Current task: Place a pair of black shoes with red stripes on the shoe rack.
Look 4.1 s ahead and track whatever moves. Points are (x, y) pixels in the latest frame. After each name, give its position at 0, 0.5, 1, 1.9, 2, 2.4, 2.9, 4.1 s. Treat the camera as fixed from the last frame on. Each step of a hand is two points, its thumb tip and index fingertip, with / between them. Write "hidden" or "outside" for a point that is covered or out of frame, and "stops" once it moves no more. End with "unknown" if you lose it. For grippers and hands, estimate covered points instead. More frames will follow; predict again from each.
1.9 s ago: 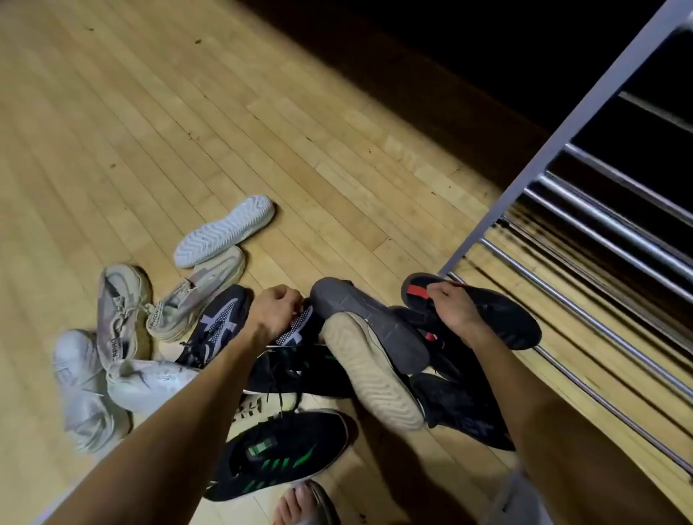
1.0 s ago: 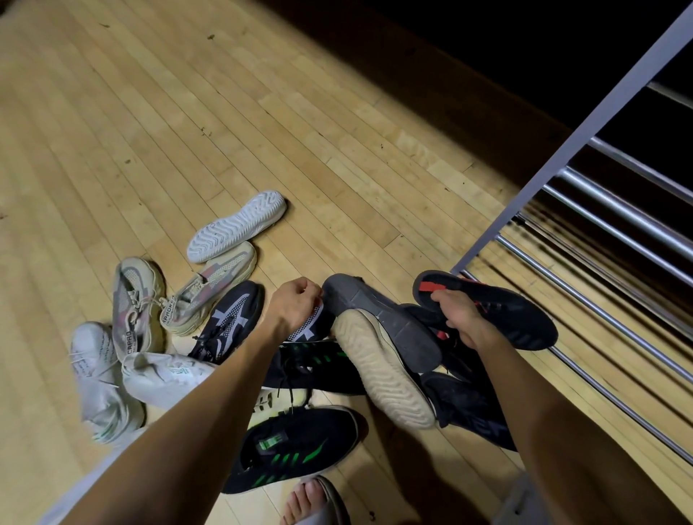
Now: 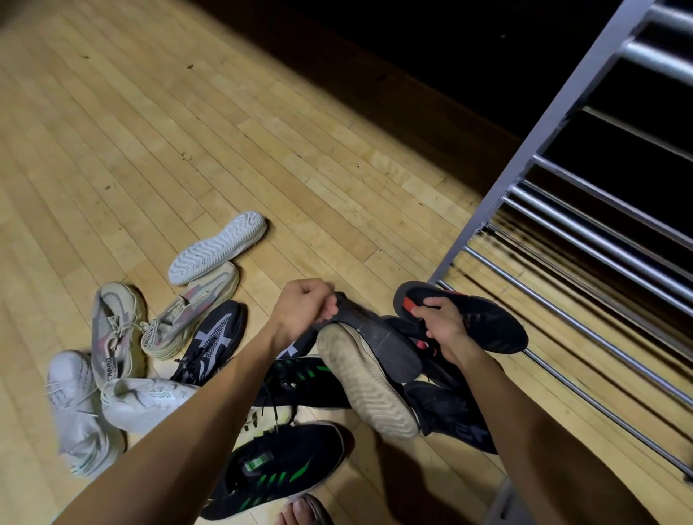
black shoe with red stripe: (468, 318) (405, 304) (404, 293) (422, 319) (432, 330) (467, 304) (500, 287) (493, 269)
left hand: (325, 290)/(334, 307) (365, 281)/(362, 305) (389, 327)/(405, 314) (397, 319)/(403, 317) (410, 323)/(410, 325) (447, 295)/(441, 305) (461, 309)/(469, 303) (420, 284)/(432, 293)
right hand: (414, 309)/(421, 301) (433, 291)/(436, 291) (423, 316)/(412, 286) (484, 313)/(472, 308) (479, 315)/(466, 313) (463, 321)/(456, 336) (502, 305)/(498, 319) (521, 313)/(504, 321)

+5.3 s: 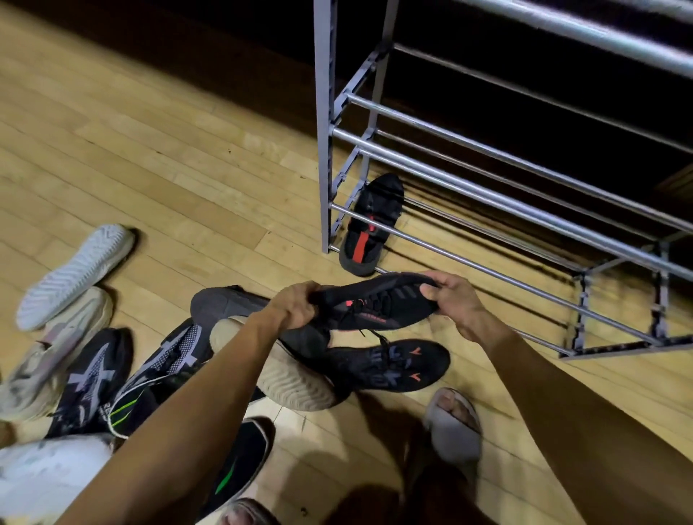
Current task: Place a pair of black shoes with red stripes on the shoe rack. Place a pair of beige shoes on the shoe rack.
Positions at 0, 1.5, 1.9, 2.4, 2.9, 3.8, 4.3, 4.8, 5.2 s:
black shoe with red stripe: (374, 303) (390, 310) (405, 262) (417, 241) (420, 238) (414, 235) stops
left hand: (314, 305)/(320, 292) (371, 301)/(371, 325) (387, 273)/(395, 281) (389, 251)/(399, 260) (385, 243)/(408, 254) (367, 256)/(384, 266) (278, 254)/(296, 271) (136, 379)/(159, 382) (141, 372)/(152, 378)
right hand: (422, 289)/(412, 280) (395, 313)/(407, 301) (404, 294)/(409, 284) (418, 269)/(411, 267) (424, 256)/(415, 261) (437, 264)/(425, 273) (469, 278)/(460, 274) (421, 335)/(408, 343) (394, 310)/(393, 327)

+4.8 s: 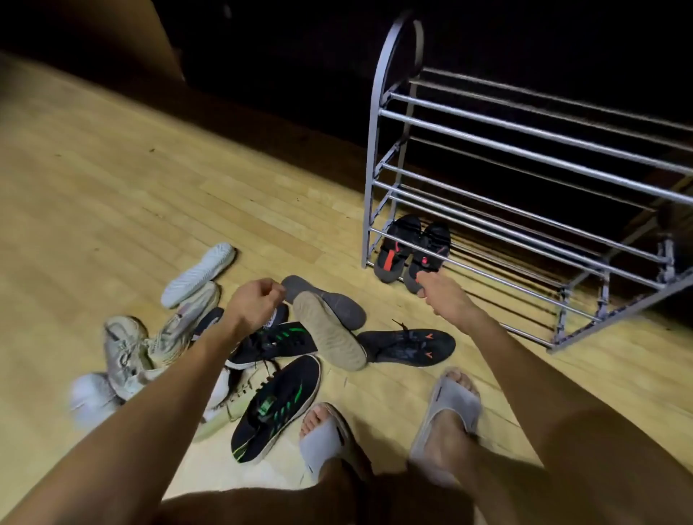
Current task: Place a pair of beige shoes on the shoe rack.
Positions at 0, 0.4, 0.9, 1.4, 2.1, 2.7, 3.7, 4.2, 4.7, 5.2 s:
beige sneaker with lime accent: (329, 330) (329, 330) (329, 330) (329, 330) (310, 327) (343, 293) (387, 266) (410, 225) (410, 216) (408, 215)
left hand: (278, 291)/(285, 298) (264, 307)/(266, 315) (272, 335)/(276, 343) (283, 332)/(287, 333) (259, 312)/(288, 329) (325, 324)/(331, 302) (378, 280)/(373, 275) (393, 208)/(416, 223) (393, 201)/(412, 214) (393, 198)/(406, 216)
right hand: (419, 278)/(414, 290) (408, 281)/(408, 296) (357, 300)/(357, 309) (340, 327)/(352, 320) (350, 335)/(342, 322) (350, 291)/(368, 282) (398, 275)/(395, 262) (423, 227)/(415, 232) (423, 222)/(417, 228) (419, 224)/(413, 223)

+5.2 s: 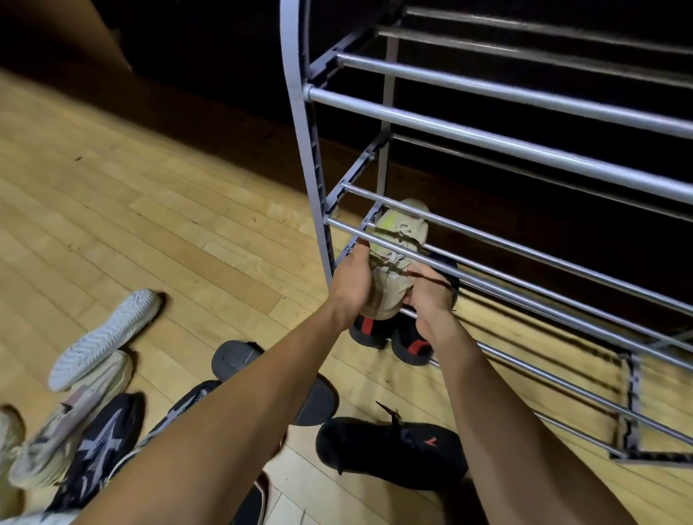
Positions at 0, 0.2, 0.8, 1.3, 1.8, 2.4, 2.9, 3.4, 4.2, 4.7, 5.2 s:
beige sneaker with lime accent: (392, 259) (392, 254) (385, 252) (382, 254) (383, 245) stops
left hand: (363, 240)/(388, 264) (366, 240)/(384, 260) (358, 232)/(376, 253) (336, 246)/(349, 256) (119, 343)/(159, 341) unknown
right hand: (411, 272)/(401, 269) (411, 266)/(399, 263) (403, 266)/(392, 262) (399, 267)/(388, 265) (283, 315)/(272, 327) unknown

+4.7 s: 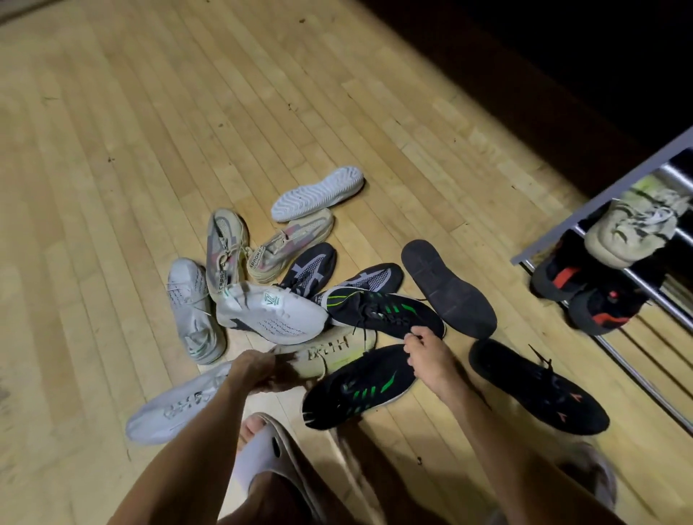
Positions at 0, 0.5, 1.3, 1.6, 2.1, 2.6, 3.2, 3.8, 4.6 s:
beige sneaker with lime accent: (323, 349) (337, 333) outside outside outside outside outside outside outside
right hand: (407, 336)/(407, 330) (465, 300)/(441, 293) outside outside outside outside outside outside/(683, 296) outside

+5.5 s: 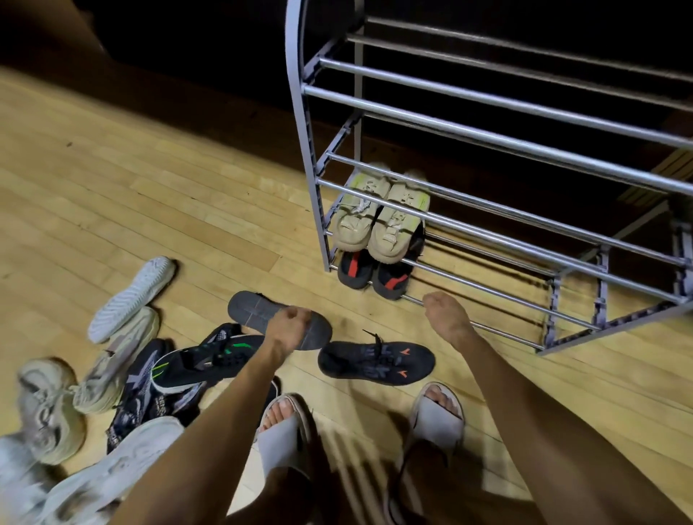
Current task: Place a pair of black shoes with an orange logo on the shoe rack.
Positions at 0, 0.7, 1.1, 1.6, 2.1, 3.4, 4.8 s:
black shoe with orange logo: (376, 362) (378, 365) (361, 348) (353, 356) (375, 341) (418, 343) (503, 291)
left hand: (307, 313)/(312, 322) (334, 349)/(331, 348) (328, 346)/(316, 355) (316, 364)/(325, 385) (338, 358)/(363, 370) (398, 357)/(412, 343) (488, 281)/(510, 295)
right hand: (428, 296)/(421, 304) (427, 358)/(430, 360) (413, 321)/(409, 318) (389, 304)/(414, 287) (383, 340)/(383, 335) (427, 351)/(424, 352) (517, 312)/(514, 315)

